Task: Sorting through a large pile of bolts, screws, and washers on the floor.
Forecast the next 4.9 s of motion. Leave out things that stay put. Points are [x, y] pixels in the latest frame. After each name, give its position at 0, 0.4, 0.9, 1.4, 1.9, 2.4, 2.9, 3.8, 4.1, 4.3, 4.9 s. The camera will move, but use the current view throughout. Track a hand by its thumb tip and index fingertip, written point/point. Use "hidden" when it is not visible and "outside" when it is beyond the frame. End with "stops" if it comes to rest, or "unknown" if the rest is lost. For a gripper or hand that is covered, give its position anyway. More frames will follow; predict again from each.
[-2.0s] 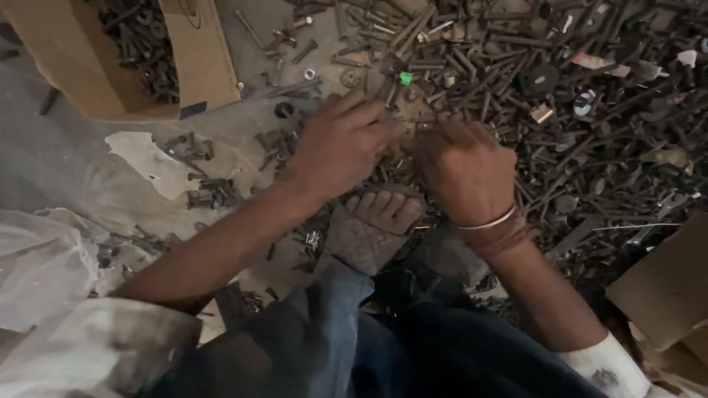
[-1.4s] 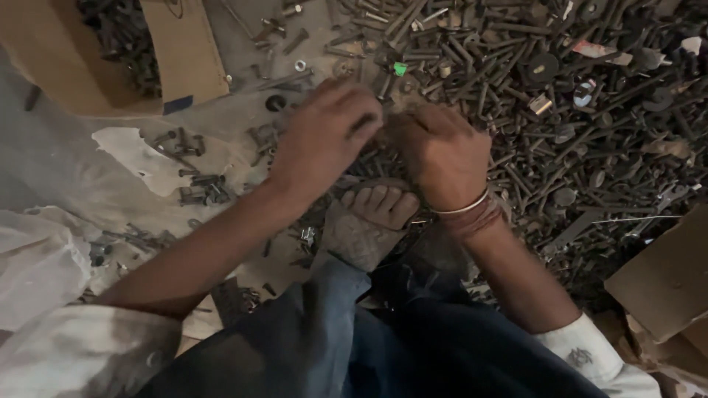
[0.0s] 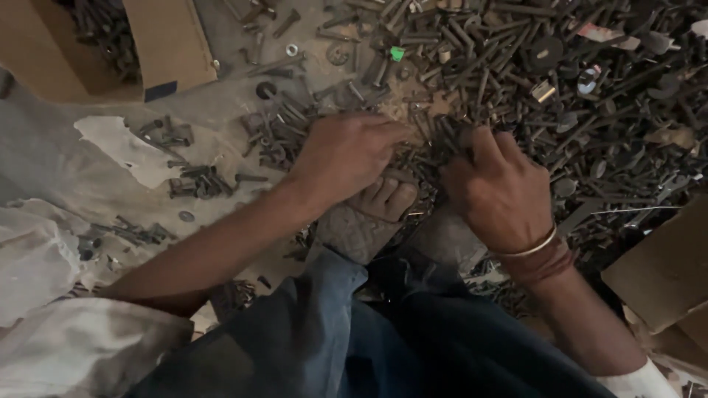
handful of small dark bolts: hidden hidden hidden hidden [389, 113] [375, 127] hidden hidden hidden hidden hidden
left hand: [389, 144]/[408, 131] [405, 145]/[418, 133] [409, 138]/[414, 119] [417, 133]/[423, 118] [411, 117]/[397, 118] [402, 127]/[402, 129] [378, 139]/[372, 144] [371, 141]/[371, 140] [386, 149]/[381, 153] [409, 169]/[383, 160] [387, 131]/[383, 142]
right hand: [454, 170]/[447, 160] [445, 152]/[438, 138] [448, 143]/[446, 131] [445, 153]/[435, 144] [453, 145]/[464, 140] [440, 135]/[426, 133] [451, 143]/[443, 140] [439, 154]/[442, 150] [488, 136]/[495, 141] [499, 129]/[502, 123] [483, 143]/[490, 140]

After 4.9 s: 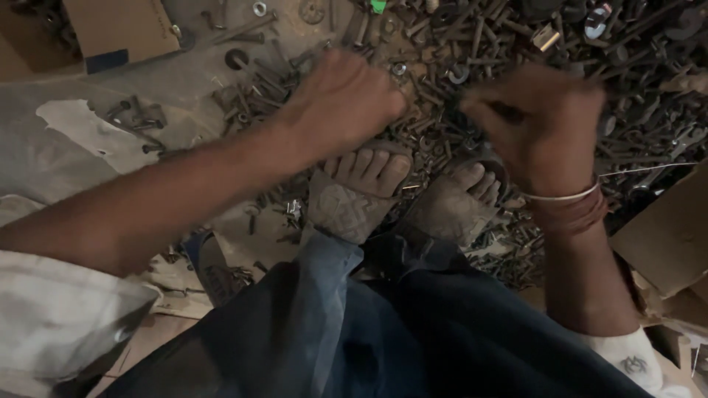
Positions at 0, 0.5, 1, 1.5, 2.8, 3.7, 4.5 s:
left hand: [368, 95]/[364, 108] [388, 105]/[384, 102] [389, 100]/[367, 110] [380, 92]/[368, 103] [397, 25]/[390, 49] [322, 50]/[296, 72] [233, 167]/[226, 168]
right hand: [472, 97]/[480, 93] [460, 119]/[449, 106] [462, 116]/[462, 114] [592, 122]/[555, 123] [515, 96]/[516, 86] [349, 130]/[332, 103] [406, 72]/[404, 50]

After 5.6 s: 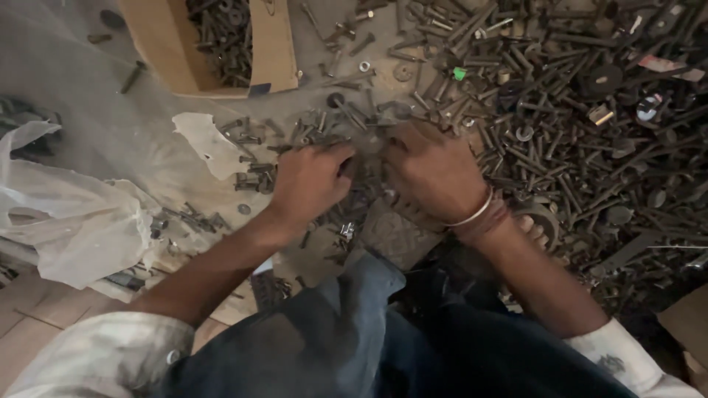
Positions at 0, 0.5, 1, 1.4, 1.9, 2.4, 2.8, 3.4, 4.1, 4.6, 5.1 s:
left hand: [348, 169]/[352, 153] [383, 168]/[387, 153] [339, 128]/[337, 134] [331, 141]/[332, 155] [356, 190]/[357, 181] [352, 188]/[367, 164] [350, 191]/[360, 172] [353, 187]/[349, 174] [330, 105]/[345, 121] [287, 107]/[262, 67] [354, 214]/[376, 191]
right hand: [396, 166]/[389, 152] [426, 158]/[419, 140] [455, 125]/[458, 116] [394, 151]/[385, 145] [410, 137]/[403, 130] [476, 92]/[478, 82] [420, 123]/[421, 105] [426, 133]/[436, 121] [452, 120]/[449, 111] [505, 111]/[501, 102] [473, 116]/[474, 106]

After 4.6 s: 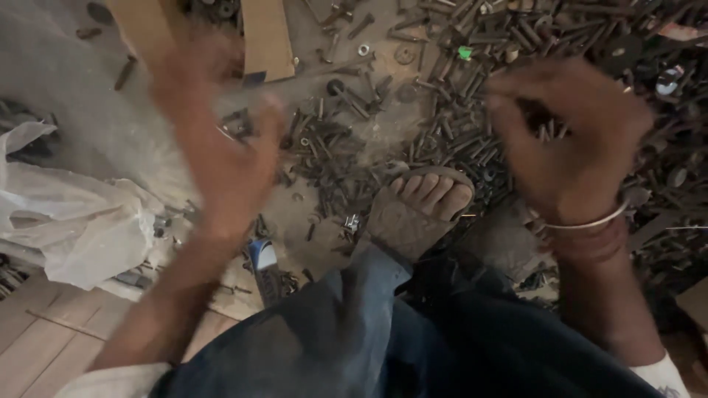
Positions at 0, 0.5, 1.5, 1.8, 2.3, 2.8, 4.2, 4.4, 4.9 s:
bunch of small bolts and screws: hidden hidden hidden hidden hidden [240, 132] hidden hidden [280, 156]
left hand: [275, 102]/[245, 60] [354, 208]/[375, 184] [346, 201]/[357, 181] [251, 105]/[250, 107] [317, 164]/[306, 135] [257, 120]/[255, 112] [292, 146]/[292, 132] [290, 147]/[284, 142] [300, 155]/[308, 142]
right hand: [506, 98]/[501, 88] [472, 104]/[473, 93] [475, 107]/[479, 92] [493, 102]/[495, 93] [486, 106]/[493, 93] [487, 106]/[493, 94] [494, 111]/[496, 95] [491, 110]/[495, 94] [491, 106]/[497, 93]

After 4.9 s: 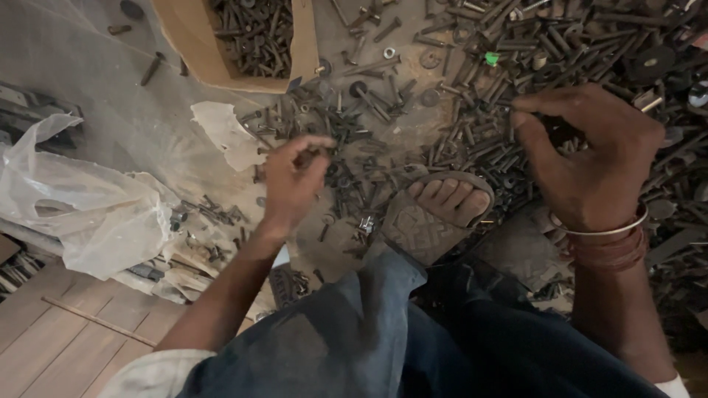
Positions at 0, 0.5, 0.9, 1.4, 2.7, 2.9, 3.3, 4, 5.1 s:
bunch of small bolts and screws: [303, 159] [299, 160] [295, 161] [290, 162] [286, 176] [267, 157] [272, 133] [351, 191] [288, 163]
left hand: [323, 159]/[331, 147] [355, 152]/[353, 144] [345, 153]/[350, 138] [280, 141]/[287, 157] [301, 162]/[294, 158] [289, 144]/[279, 138] [290, 120]/[280, 120] [371, 198]/[370, 190] [320, 145]/[312, 158]
right hand: [522, 119]/[529, 106] [520, 118]/[525, 108] [517, 117]/[524, 108] [522, 123]/[526, 107] [528, 126]/[531, 109] [529, 127]/[531, 109] [528, 128]/[534, 112] [421, 206]/[417, 152] [515, 150]/[525, 138]

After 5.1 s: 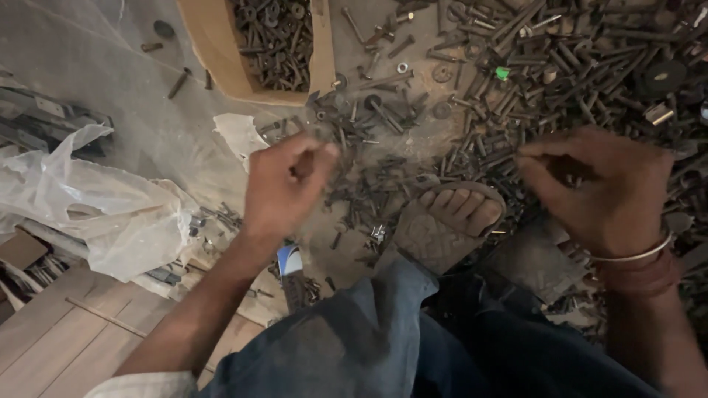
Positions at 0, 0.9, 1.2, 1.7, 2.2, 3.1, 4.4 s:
bunch of small bolts and screws: [302, 168] [279, 162] [379, 211] [371, 202] [396, 197] hidden hidden
left hand: [332, 151]/[325, 163] [299, 153]/[291, 152] [403, 219]/[407, 219] [397, 207]/[401, 209] [408, 164]/[429, 174] [312, 92]/[281, 46] [508, 156]/[517, 149]
right hand: [520, 155]/[530, 143] [488, 160]/[484, 141] [429, 237]/[415, 189] [455, 207]/[450, 182] [433, 226]/[405, 195] [641, 175]/[657, 169] outside

